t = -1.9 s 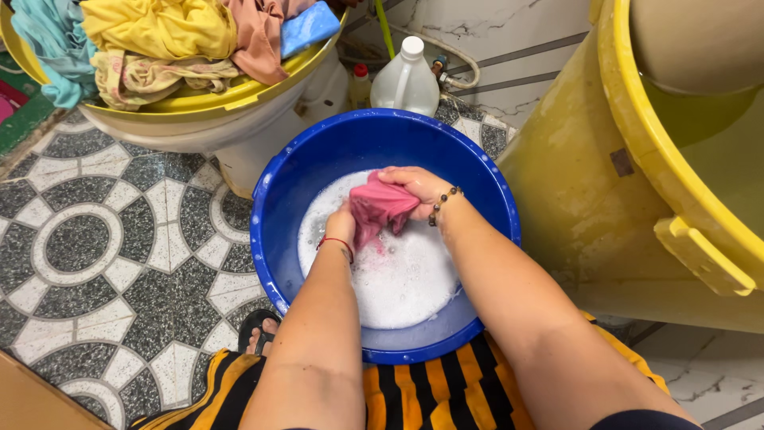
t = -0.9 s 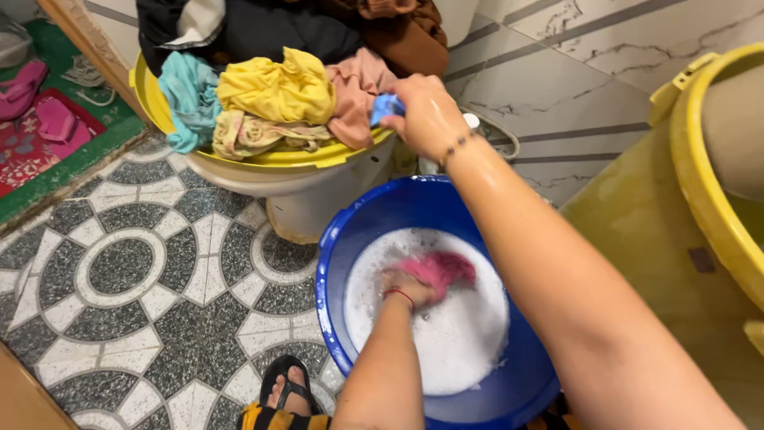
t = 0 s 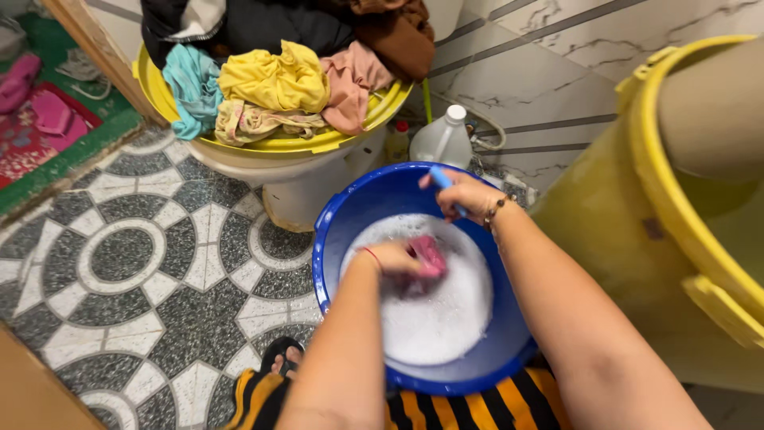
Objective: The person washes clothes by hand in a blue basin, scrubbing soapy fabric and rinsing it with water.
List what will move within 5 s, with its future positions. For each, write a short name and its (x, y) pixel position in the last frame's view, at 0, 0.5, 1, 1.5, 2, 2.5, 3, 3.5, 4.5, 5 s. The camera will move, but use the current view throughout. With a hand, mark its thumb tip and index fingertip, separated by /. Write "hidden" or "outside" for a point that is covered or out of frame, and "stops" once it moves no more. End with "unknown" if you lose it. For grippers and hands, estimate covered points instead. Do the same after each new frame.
pink garment: (425, 259) (452, 273) (456, 259) (470, 306) (476, 302) (427, 275) (438, 276) (430, 259) (453, 299) (432, 158)
blue soap bar: (444, 183) (463, 159) (466, 181) (454, 181) (474, 164) (418, 188) (462, 167) (490, 187) (432, 181) (448, 179)
left hand: (437, 276)/(438, 267) (465, 210)/(483, 195) (464, 201)/(480, 201) (494, 289)/(496, 271) (498, 287)/(512, 262) (441, 228)/(460, 193) (433, 209)/(439, 211) (420, 189)/(449, 190) (412, 178)/(444, 167) (408, 173)/(442, 158)
right hand: (438, 204)/(421, 181) (445, 166)/(450, 148) (450, 190)/(449, 174) (438, 193)/(436, 168) (447, 167)/(446, 148) (429, 168)/(432, 151) (439, 160)/(441, 144) (459, 204)/(470, 168) (411, 185)/(414, 169) (436, 172)/(439, 160)

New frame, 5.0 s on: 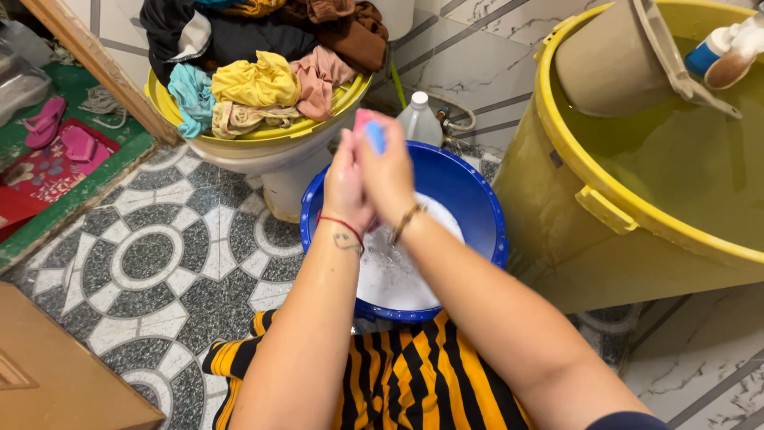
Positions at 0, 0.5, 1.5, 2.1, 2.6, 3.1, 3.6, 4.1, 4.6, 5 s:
pink garment: (364, 122) (373, 218) (368, 207) (399, 239) (397, 227) (430, 251) (421, 230) (412, 250) (358, 201) (389, 234)
blue soap bar: (376, 136) (391, 137) (342, 93) stops
left hand: (345, 136)/(373, 122) (354, 151)/(377, 144) (368, 155)/(380, 169) (370, 154)/(396, 150) (370, 150)/(393, 166) (399, 161)/(409, 175) (396, 157)/(414, 174) (390, 155)/(413, 165) (382, 159)/(400, 178) (387, 154)/(390, 155)
right hand: (368, 133)/(372, 124) (381, 134)/(380, 139) (361, 146)/(351, 176) (378, 159)/(390, 167) (390, 157)/(392, 170) (411, 148)/(413, 179) (413, 140)/(411, 166) (393, 159)/(396, 174) (370, 179)/(382, 195) (389, 184)/(398, 196)

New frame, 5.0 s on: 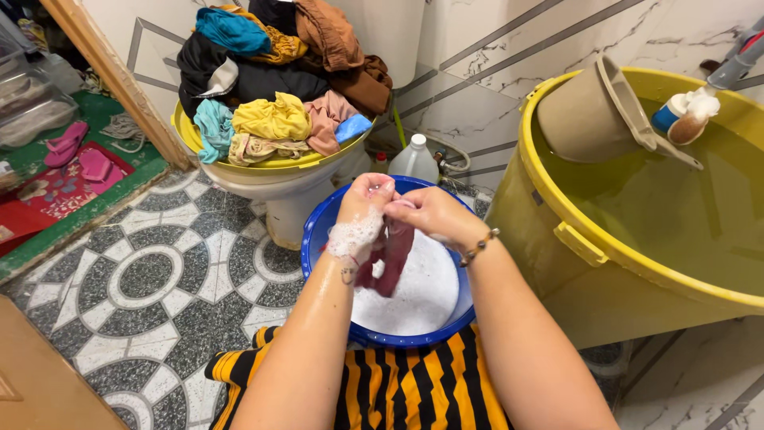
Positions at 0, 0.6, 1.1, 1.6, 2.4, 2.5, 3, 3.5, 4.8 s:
pink garment: (388, 253) (397, 235) (404, 254) (405, 281) (397, 282) (390, 278) (396, 251) (404, 275) (397, 238)
left hand: (390, 180)/(393, 181) (358, 185)/(374, 181) (381, 185)/(395, 198) (378, 180)/(387, 208) (371, 176)/(389, 190) (374, 174)/(396, 187) (367, 174)/(381, 194) (374, 176)/(387, 187) (412, 200)/(407, 209)
right hand: (390, 207)/(398, 219) (398, 177)/(397, 180) (386, 185)/(391, 199) (384, 186)/(385, 201) (366, 195)/(379, 207) (355, 201)/(368, 212) (394, 179)/(393, 196) (378, 190)/(379, 198) (417, 165)/(420, 183)

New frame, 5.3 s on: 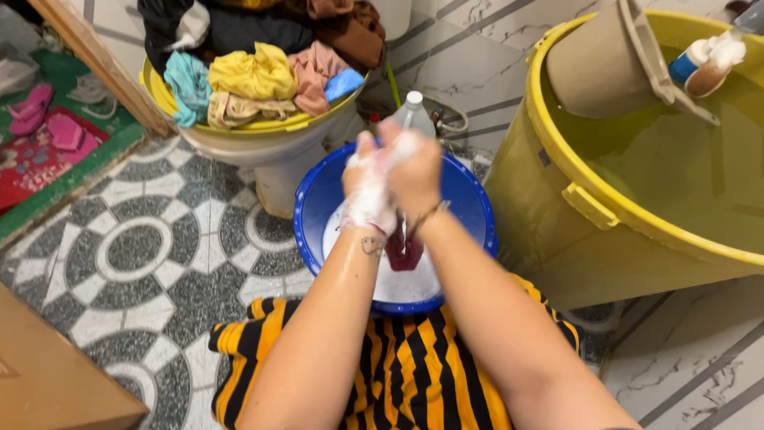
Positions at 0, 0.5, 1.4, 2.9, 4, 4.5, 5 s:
pink garment: (403, 245) (353, 176) (372, 174) (427, 179) (389, 162) (401, 208) (384, 175)
left hand: (373, 147)/(383, 149) (357, 132)/(375, 147) (340, 137)/(348, 128) (447, 170)/(429, 189) (371, 135)/(375, 143) (426, 153)/(420, 175) (351, 121)/(349, 119)
right hand: (384, 130)/(386, 151) (374, 156)/(379, 164) (392, 135)/(394, 131) (444, 102)/(430, 126) (381, 137)/(387, 155) (430, 106)/(416, 129) (394, 132)/(396, 140)

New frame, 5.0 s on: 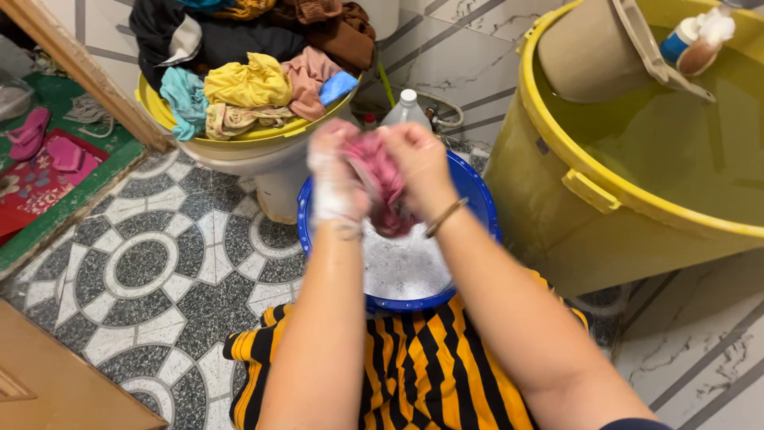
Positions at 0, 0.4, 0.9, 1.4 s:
pink garment: (380, 182) (370, 154) (377, 149) (339, 189)
left hand: (342, 130)/(339, 128) (374, 125)/(397, 142) (329, 124)/(319, 123) (368, 149)/(379, 144)
right hand: (385, 138)/(388, 146) (369, 141)/(370, 154) (406, 141)/(411, 124) (350, 181)/(367, 186)

